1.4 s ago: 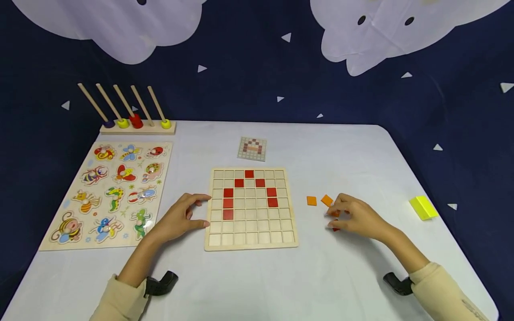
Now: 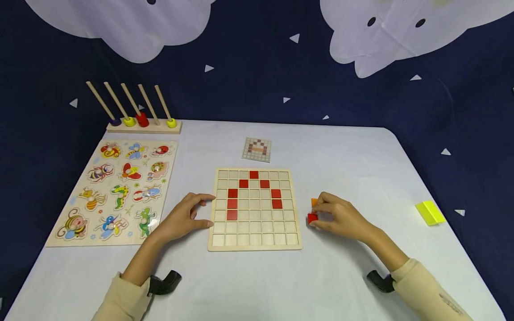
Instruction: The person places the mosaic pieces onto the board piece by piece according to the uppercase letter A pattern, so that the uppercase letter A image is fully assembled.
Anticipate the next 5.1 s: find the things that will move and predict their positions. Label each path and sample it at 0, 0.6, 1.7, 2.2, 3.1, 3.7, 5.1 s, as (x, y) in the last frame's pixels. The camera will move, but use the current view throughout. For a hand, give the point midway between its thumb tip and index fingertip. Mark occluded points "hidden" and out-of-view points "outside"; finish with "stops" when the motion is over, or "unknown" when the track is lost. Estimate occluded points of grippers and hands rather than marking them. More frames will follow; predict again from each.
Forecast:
red square mosaic tile: (312, 218) (284, 214) (277, 215) stops
orange square mosaic tile: (332, 203) (332, 203) (332, 203) (331, 203) (330, 202) (303, 198) (243, 204)
right hand: (314, 223) (284, 218) (278, 218) (315, 204) (331, 204) (304, 200) (243, 207)

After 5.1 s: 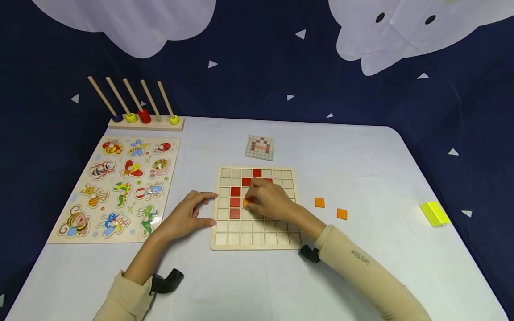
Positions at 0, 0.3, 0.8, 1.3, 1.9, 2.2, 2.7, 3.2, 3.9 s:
orange square mosaic tile: (320, 202) (320, 202) (320, 202) (320, 202) (304, 199) (276, 199) (258, 202) stops
right hand: (246, 206) (245, 205) (269, 200) (320, 203) (308, 202) (279, 202) (260, 205) (268, 201) (333, 210)

